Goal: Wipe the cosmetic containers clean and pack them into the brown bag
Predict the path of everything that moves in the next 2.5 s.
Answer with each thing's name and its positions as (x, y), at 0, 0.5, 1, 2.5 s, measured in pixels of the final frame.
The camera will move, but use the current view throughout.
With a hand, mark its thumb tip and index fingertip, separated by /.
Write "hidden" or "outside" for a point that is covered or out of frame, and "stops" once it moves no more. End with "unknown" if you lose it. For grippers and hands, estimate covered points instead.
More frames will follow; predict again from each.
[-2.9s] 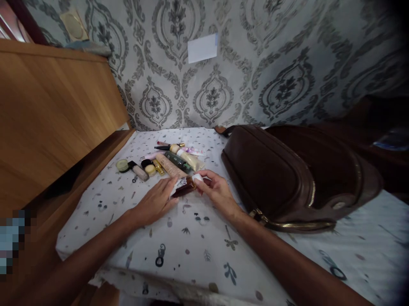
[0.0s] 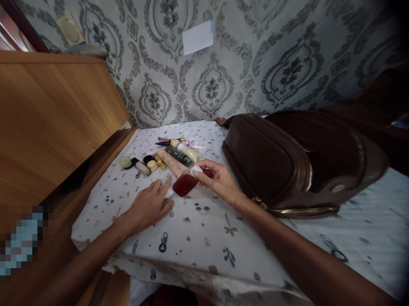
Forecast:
white wipe: (169, 192) (167, 190) (193, 171) (173, 189)
left hand: (168, 199)/(172, 180) (165, 192)/(168, 194) (183, 173)/(191, 172) (169, 189)/(175, 190)

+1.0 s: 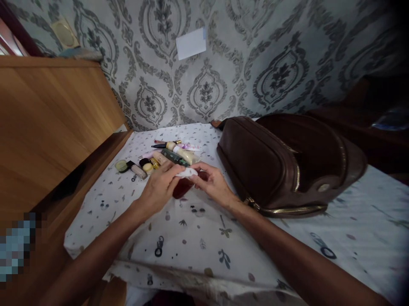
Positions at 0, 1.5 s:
white wipe: (187, 173) (168, 192)
left hand: (176, 175)/(185, 174) (163, 192)/(170, 193)

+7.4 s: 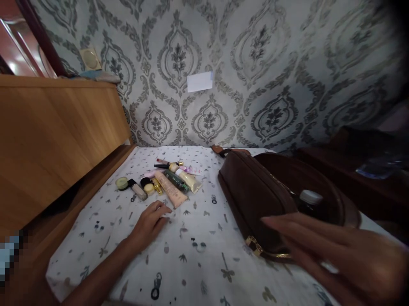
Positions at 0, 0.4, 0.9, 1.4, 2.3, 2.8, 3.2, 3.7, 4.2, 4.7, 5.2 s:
white wipe: (166, 214) (170, 205) (171, 195) (170, 195) (170, 198) (165, 192) (162, 192) (174, 201) (169, 198) (181, 199) (189, 225)
pale pink tube with silver cap: hidden hidden hidden hidden (146, 165) (162, 188) (178, 211) (182, 216) (183, 208) (184, 224) (200, 207)
left hand: (165, 216)/(172, 213) (166, 205)/(173, 204) (168, 196)/(174, 194) (167, 196)/(173, 194) (165, 199)/(174, 194) (164, 194)/(170, 191) (163, 192)/(167, 188) (176, 201)/(181, 202) (171, 193)/(177, 190) (177, 203)/(185, 191) (182, 229)/(198, 227)

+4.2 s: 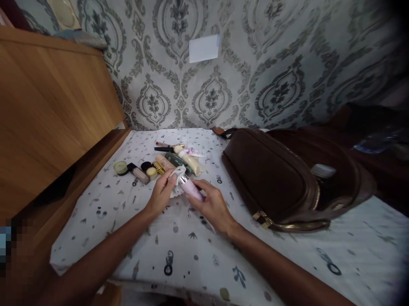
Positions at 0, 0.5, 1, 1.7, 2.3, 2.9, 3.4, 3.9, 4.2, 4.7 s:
white wipe: (176, 180) (190, 180) (199, 205) (149, 192) (177, 199) (150, 199) (158, 208) (165, 214) (152, 205) (173, 206)
pale pink tube with silver cap: (192, 190) (196, 205) (210, 187) (174, 195) (182, 206) (171, 207) (179, 206) (178, 208) (173, 207) (180, 210)
left hand: (179, 174)/(184, 172) (186, 184)/(194, 172) (193, 210)/(210, 206) (152, 194)/(158, 190) (177, 202)/(179, 196) (153, 200)/(155, 198) (152, 211)/(167, 195) (157, 214)/(173, 199) (141, 208)/(159, 190) (178, 210)/(172, 205)
right hand: (187, 194)/(184, 181) (194, 181)/(191, 180) (218, 164)/(213, 172) (190, 196)/(194, 189) (189, 210)/(193, 206) (189, 211)/(188, 205) (192, 214)/(186, 206) (189, 215)/(190, 210) stops

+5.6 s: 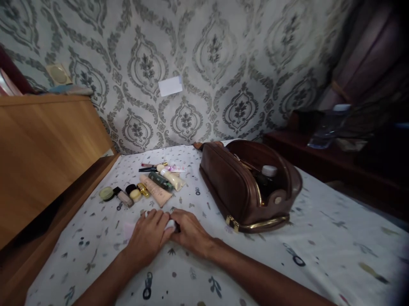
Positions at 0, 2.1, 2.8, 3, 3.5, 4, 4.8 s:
white wipe: (169, 224) (162, 192) (214, 183) (235, 181) (233, 179) (233, 180) (232, 164)
pale pink tube with silver cap: (157, 228) (169, 182) (235, 185) (282, 175) (296, 142) (254, 158) (242, 156)
left hand: (168, 223)/(167, 219) (169, 185)/(167, 183) (232, 181)/(227, 177) (257, 181)/(247, 175) (237, 176)/(246, 168) (234, 178)/(250, 168) (237, 163)/(241, 164)
right hand: (167, 232)/(166, 228) (176, 199)/(177, 200) (252, 164)/(242, 177) (336, 146)/(311, 165) (296, 129)/(298, 143) (254, 150)/(263, 160) (252, 155)/(247, 163)

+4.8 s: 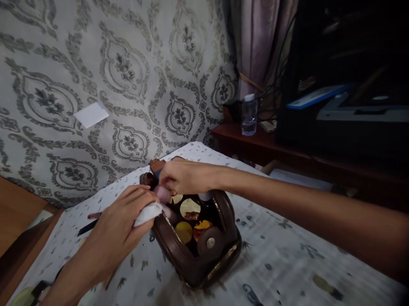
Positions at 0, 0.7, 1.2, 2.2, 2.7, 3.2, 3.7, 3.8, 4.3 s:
white wipe: (148, 213) (145, 216) (146, 215) (143, 219) (136, 221) (138, 224) (142, 222) (142, 222) (145, 218)
pale pink tube with silver cap: (162, 194) (164, 211) (164, 211) (162, 203) (161, 199) (161, 198) (157, 184) (155, 183) (151, 185)
left hand: (152, 212)/(162, 206) (151, 213)/(158, 210) (151, 213)/(159, 209) (148, 214)/(157, 205) (145, 213)/(145, 198) (144, 212)/(149, 200) (147, 214)/(151, 199) stops
right hand: (173, 188)/(169, 200) (161, 200)/(159, 202) (170, 197)/(160, 196) (169, 221)/(162, 213) (161, 192)/(160, 194) (154, 185)/(148, 180) (160, 174)/(156, 170) (163, 178)/(161, 173) (170, 192)/(172, 185)

